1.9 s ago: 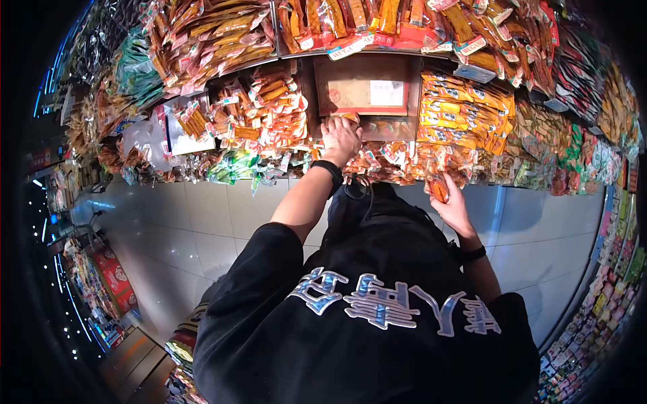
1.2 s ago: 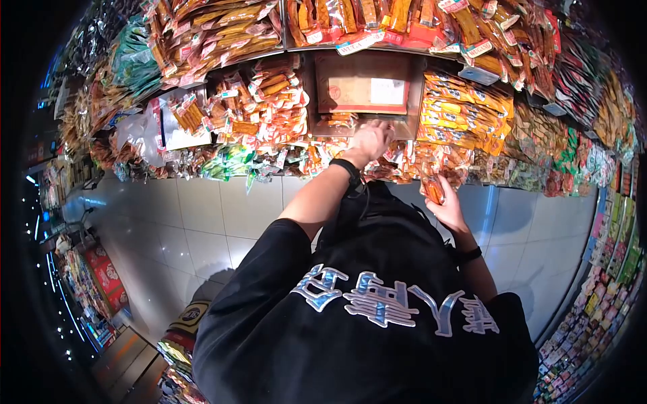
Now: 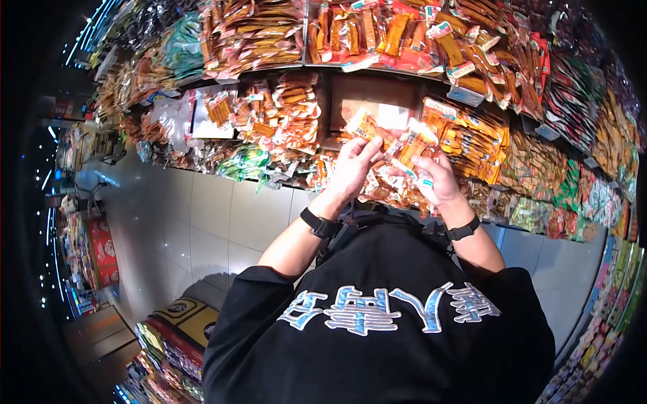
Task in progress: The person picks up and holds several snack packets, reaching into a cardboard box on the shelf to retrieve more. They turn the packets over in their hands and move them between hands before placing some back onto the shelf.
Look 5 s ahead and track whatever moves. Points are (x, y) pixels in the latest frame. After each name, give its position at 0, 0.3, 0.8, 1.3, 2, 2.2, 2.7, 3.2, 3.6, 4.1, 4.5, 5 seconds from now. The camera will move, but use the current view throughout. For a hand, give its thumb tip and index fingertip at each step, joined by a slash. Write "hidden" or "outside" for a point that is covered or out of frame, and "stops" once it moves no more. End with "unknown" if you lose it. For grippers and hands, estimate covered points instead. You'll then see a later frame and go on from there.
orange snack packet with white ends: (423, 139) (420, 143) (442, 126) (450, 125) (400, 167) (376, 185) (325, 192) (318, 212) (351, 209) (460, 239) (515, 257) (520, 257)
orange snack packet with teal label: (410, 151) (408, 159) (422, 152) (435, 153) (398, 211) (370, 219) (270, 202) (265, 224) (309, 241) (416, 271) (453, 273) (455, 260)
clear packet of orange snack sticks: (370, 130) (353, 130) (367, 149) (399, 176) (348, 169) (336, 182) (234, 200) (231, 224) (288, 233) (413, 252) (462, 251) (461, 236)
left hand: (374, 139)/(381, 142) (357, 137)/(362, 130) (366, 149)/(364, 135) (388, 186)/(379, 178) (359, 190)/(362, 172) (354, 200)/(355, 190) (250, 205)/(252, 195) (248, 237)/(251, 222) (293, 260)/(305, 234) (415, 268)/(432, 254) (469, 268)/(467, 269) (474, 255)/(477, 246)
right hand: (415, 157)/(404, 132) (411, 167)/(398, 142) (430, 160)/(415, 139) (439, 156)/(430, 144) (404, 210)/(387, 192) (370, 220)/(359, 201) (306, 210)/(306, 201) (289, 221)/(291, 216) (327, 223)/(340, 204) (434, 254)/(444, 231) (512, 257)/(496, 250) (501, 252)/(515, 232)

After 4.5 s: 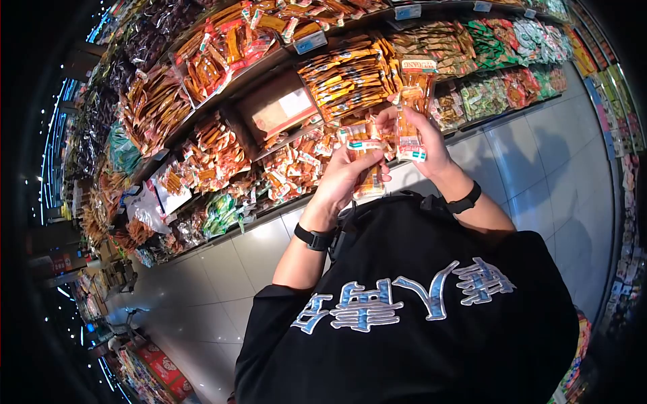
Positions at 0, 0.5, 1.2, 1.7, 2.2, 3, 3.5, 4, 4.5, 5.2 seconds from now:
orange snack packet with white ends: (412, 106) (421, 104) (330, 104) (317, 139) (369, 138) (367, 140) (367, 140) (366, 140) (362, 138) (372, 138)
orange snack packet with teal label: (368, 167) (366, 157) (270, 121) (272, 116) (304, 118) (305, 122) hidden hidden hidden hidden
clear packet of orange snack sticks: (357, 141) (352, 132) (264, 121) (266, 115) (297, 120) (293, 126) hidden hidden hidden hidden
left hand: (378, 151)/(383, 155) (379, 139)/(380, 131) (281, 109)/(284, 109) (283, 119)/(279, 114) (305, 132)/(301, 124) (301, 131)/(297, 127) (299, 129)/(295, 120) (307, 124)/(307, 123) (280, 141)/(278, 141) (294, 131)/(292, 132)
right hand: (408, 109)/(386, 116) (393, 113)/(396, 89) (309, 121)/(317, 109) (307, 149)/(318, 137) (356, 146)/(361, 141) (355, 148)/(362, 145) (355, 150)/(362, 147) (353, 149)/(361, 147) (350, 148)/(357, 145) (359, 147)/(366, 145)

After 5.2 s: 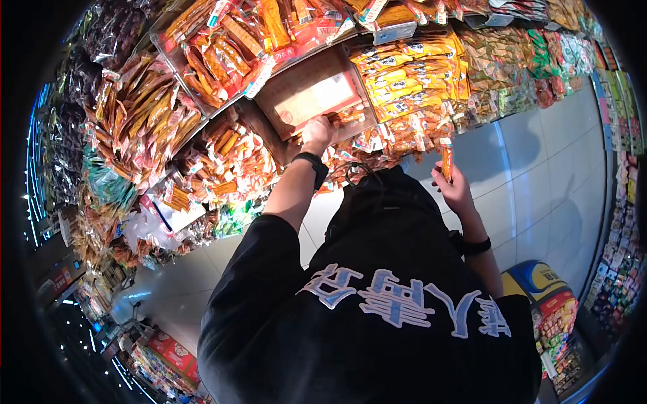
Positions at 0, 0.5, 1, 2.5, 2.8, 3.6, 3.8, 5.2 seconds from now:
orange snack packet with white ends: (447, 162) (454, 165) (464, 164) (452, 254) (395, 219) (320, 135) (319, 134) (343, 120)
left hand: (330, 126)/(326, 125) (364, 123)/(359, 121) (367, 129)/(360, 124) (442, 256)/(441, 249) (373, 251)/(370, 234) (264, 237)/(264, 227) (263, 239)/(264, 229) (306, 233)/(302, 223)
right hand: (435, 172)/(437, 165) (443, 174)/(444, 168) (455, 173)/(450, 172) (464, 256)/(458, 247) (408, 221)/(406, 213) (315, 143)/(324, 136) (315, 143)/(323, 135) (341, 129)/(350, 113)

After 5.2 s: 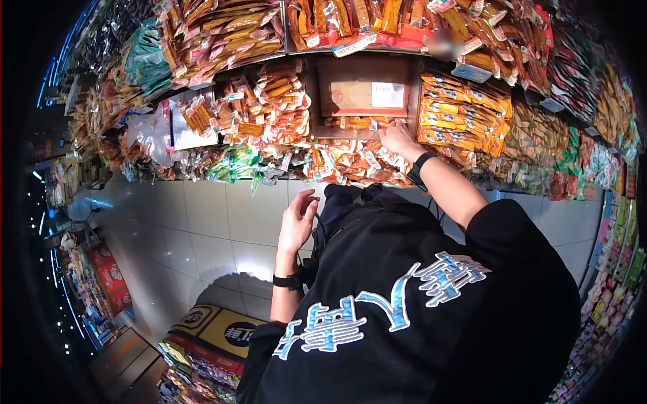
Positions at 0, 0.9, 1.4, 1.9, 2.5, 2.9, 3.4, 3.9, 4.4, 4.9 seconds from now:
stack of orange snack packets: hidden hidden hidden outside outside outside outside outside outside (490, 23)
left hand: (314, 202)/(313, 192) (311, 212)/(308, 201) (294, 212)/(292, 203) (234, 194)/(235, 186) (216, 183)/(220, 174) (229, 179)/(233, 171) (268, 176)/(270, 166) (310, 188)/(308, 175) (323, 186)/(320, 173) (336, 178)/(333, 164)
right hand: (380, 131)/(393, 122) (375, 128)/(387, 118) (338, 117)/(341, 104) (266, 103)/(264, 90) (229, 76)/(230, 55) (291, 81)/(300, 59) outside outside outside (514, 25)/(470, 6)

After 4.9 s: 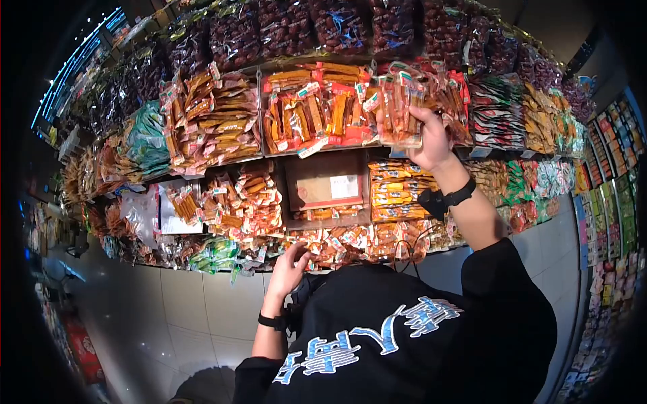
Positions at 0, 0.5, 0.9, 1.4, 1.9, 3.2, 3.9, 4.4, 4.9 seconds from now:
stack of orange snack packets: (399, 111) (340, 213) (303, 216) (304, 216) (304, 213) (307, 208) stops
handful of orange snack packets: hidden hidden hidden hidden hidden (436, 92) (442, 89) (448, 83) (470, 93)
left hand: (307, 254)/(304, 245) (300, 259)/(297, 249) (278, 273)/(276, 263) (269, 263)/(268, 253) (266, 263)/(264, 254) (282, 257)/(280, 249) (304, 258)/(302, 249) (313, 264)/(310, 255) (321, 264)/(318, 255)
right hand: (413, 107)/(384, 104) (341, 223)/(339, 208) (302, 225)/(302, 205) (299, 222)/(304, 204) (299, 218)/(303, 202) (317, 209)/(312, 190) (430, 96)/(447, 80) (441, 92)/(453, 78) (476, 88)/(474, 91)

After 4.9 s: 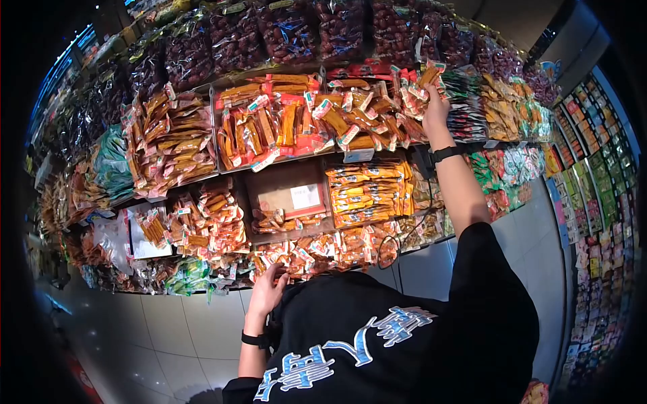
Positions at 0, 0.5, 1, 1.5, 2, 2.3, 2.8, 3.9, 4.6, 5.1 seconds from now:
handful of orange snack packets: (422, 89) (375, 124) (277, 210) (277, 222) (293, 241) (294, 211) (299, 217) (295, 205) (305, 200) (304, 200)
left hand: (285, 275)/(282, 267) (291, 251)/(290, 240) (267, 223)/(285, 210) (286, 232)/(272, 221) (294, 255)/(272, 245) (270, 262)/(259, 257) (261, 270)/(258, 262) (265, 277)/(266, 272) (260, 277)/(261, 274) (257, 280)/(259, 276)
right hand: (428, 83)/(426, 87) (390, 119)/(363, 113) (283, 219)/(277, 184) (281, 218)/(276, 211) (293, 237)/(287, 231) (297, 219)/(293, 200) (301, 225)/(298, 207) (289, 219)/(291, 207) (291, 230)/(289, 226) (298, 216)/(297, 200)

